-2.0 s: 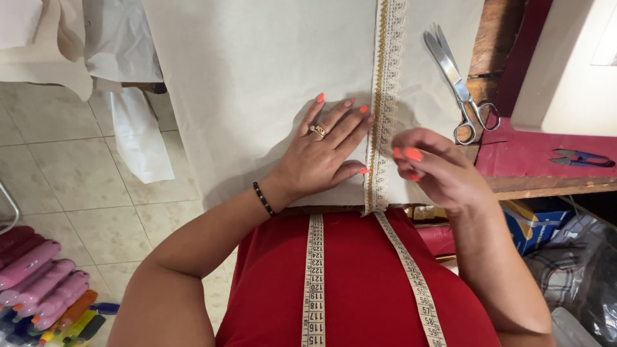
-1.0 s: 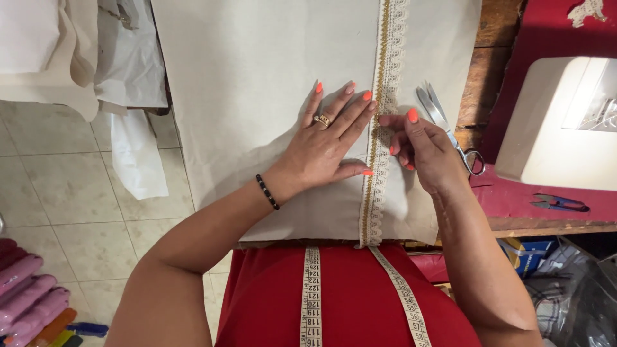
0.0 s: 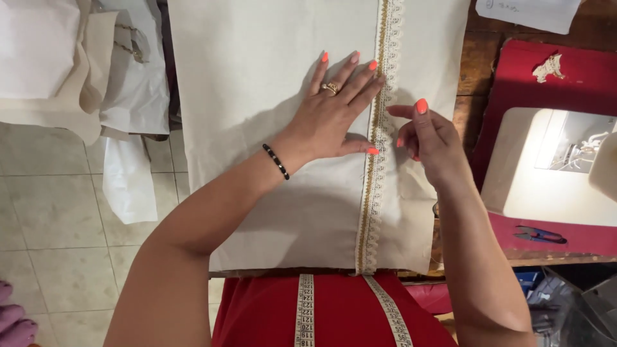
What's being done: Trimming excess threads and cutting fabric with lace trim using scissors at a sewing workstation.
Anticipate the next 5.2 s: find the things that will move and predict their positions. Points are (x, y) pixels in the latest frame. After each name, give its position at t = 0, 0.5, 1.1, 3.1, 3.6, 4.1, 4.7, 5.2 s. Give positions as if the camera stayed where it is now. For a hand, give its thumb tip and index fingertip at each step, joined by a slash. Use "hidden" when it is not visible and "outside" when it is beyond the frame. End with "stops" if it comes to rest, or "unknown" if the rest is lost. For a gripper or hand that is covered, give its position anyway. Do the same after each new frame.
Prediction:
left hand: (374, 150)/(381, 79) (371, 149)/(380, 78) (381, 85)/(376, 11) (381, 92)/(377, 8) (357, 180)/(366, 142) (367, 261)/(374, 244) (375, 258)/(374, 256) (253, 334)/(248, 330)
right hand: (418, 104)/(389, 114) (397, 105)/(379, 119) (403, 25)/(391, 28) (555, 67)/(561, 65) (545, 252)/(552, 251) outside (396, 266)/(398, 260) (400, 253)/(398, 247)

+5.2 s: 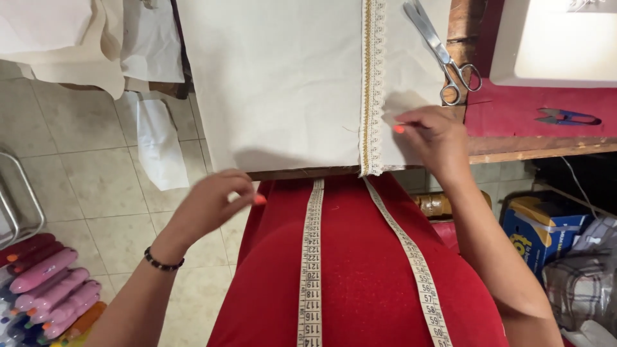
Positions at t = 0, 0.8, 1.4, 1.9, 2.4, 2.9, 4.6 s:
left hand: (257, 201)/(253, 200) (373, 107)/(372, 105) (349, 116)/(349, 113) (358, 140)/(363, 138) (364, 96)/(353, 97) (367, 99)/(355, 99) (369, 151)/(373, 114)
right hand: (401, 127)/(398, 119) (393, 97)/(394, 95) (382, 110)/(381, 102) (373, 119)/(377, 105) (357, 134)/(353, 123) (366, 107)/(364, 90) (616, 192)/(606, 187)

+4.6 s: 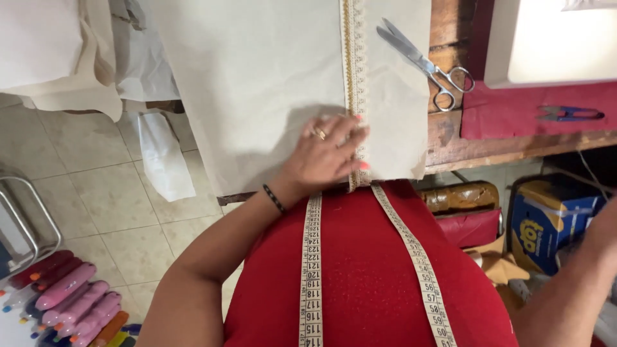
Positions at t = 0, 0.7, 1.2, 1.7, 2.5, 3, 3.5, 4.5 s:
silver metal scissors: (428, 67) (425, 60) (440, 159) (423, 55) hidden hidden hidden (323, 154)
cream fabric with gold and white lace trim: (294, 66) (294, 66) (294, 66) (292, 45) outside outside (321, 28) (315, 65)
left hand: (365, 166)/(366, 128) (278, 208)/(274, 197) (213, 206)/(201, 184) (196, 178)/(196, 159) (316, 179)/(332, 160) (349, 113)/(356, 100) (289, 187)/(297, 178) (276, 197)/(273, 179)
right hand: outside/(612, 179) (430, 82)/(444, 52) (425, 151)/(438, 164) (392, 62)/(438, 43) unknown

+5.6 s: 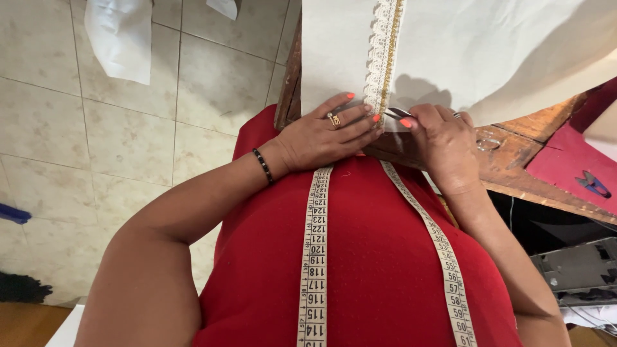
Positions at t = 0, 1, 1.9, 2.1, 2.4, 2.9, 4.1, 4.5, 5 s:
silver metal scissors: (437, 126) (438, 129) (450, 129) (451, 128) (449, 126) (447, 119) (451, 115) stops
cream fabric with gold and white lace trim: (453, 31) (453, 35) (463, 24) stops
right hand: (404, 123)/(413, 118) (397, 132)/(410, 120) (421, 121)/(425, 111) (418, 122)/(427, 112) (415, 122)/(425, 113) (417, 115)/(426, 107) (418, 109)/(427, 101) (418, 104)/(429, 97) (417, 104)/(428, 97)

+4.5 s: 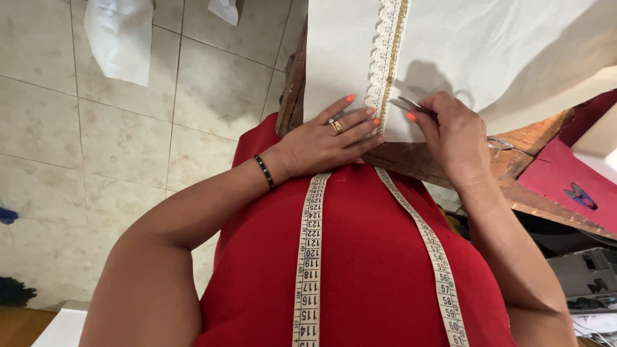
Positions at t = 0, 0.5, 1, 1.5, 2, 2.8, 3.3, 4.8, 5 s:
silver metal scissors: (445, 120) (445, 121) (445, 120) (445, 119) (446, 122) (445, 121) (446, 121) (444, 122) (449, 105)
right hand: (413, 114)/(423, 107) (412, 114)/(423, 107) (413, 112)/(424, 106) (413, 111)/(425, 105) (413, 115)/(423, 109) (415, 113)/(426, 107) (415, 113)/(426, 107) (413, 115)/(423, 108) (428, 96)/(440, 97)

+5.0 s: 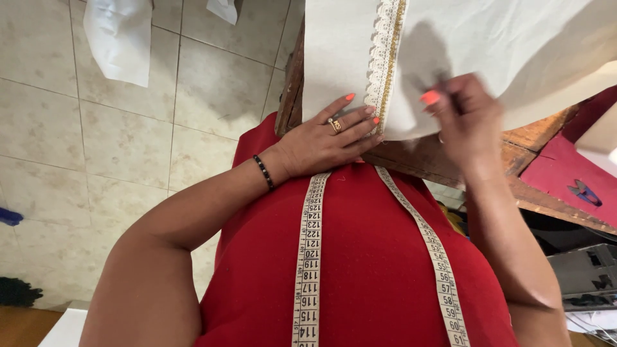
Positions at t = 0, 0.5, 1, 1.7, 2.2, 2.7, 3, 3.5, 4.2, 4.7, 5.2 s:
silver metal scissors: (447, 104) (446, 114) (442, 113) (475, 108) (410, 139) (410, 135) (445, 104) (411, 123) (446, 102) (445, 95) (476, 68)
cream fabric with gold and white lace trim: (456, 37) (466, 28) (464, 30) (457, 31) (437, 38) (435, 40) (436, 39) (438, 37) (438, 38) (440, 34) (454, 35)
left hand: (367, 157)/(383, 136) (370, 160)/(385, 138) (371, 160)/(385, 138) (335, 164)/(360, 155) (372, 136)/(354, 61) (372, 136)/(354, 58) (370, 135)/(355, 57) (372, 137)/(354, 57) (371, 137)/(355, 58) (370, 137)/(353, 58) (373, 135)/(359, 54)
right hand: (426, 95)/(437, 96) (416, 105)/(427, 99) (412, 103)/(422, 98) (458, 101)/(460, 97) (379, 127)/(391, 130) (378, 124)/(389, 126) (431, 86)/(436, 93) (385, 116)/(392, 113) (441, 79)/(444, 88) (425, 78)/(422, 66) (365, 100)/(367, 99)

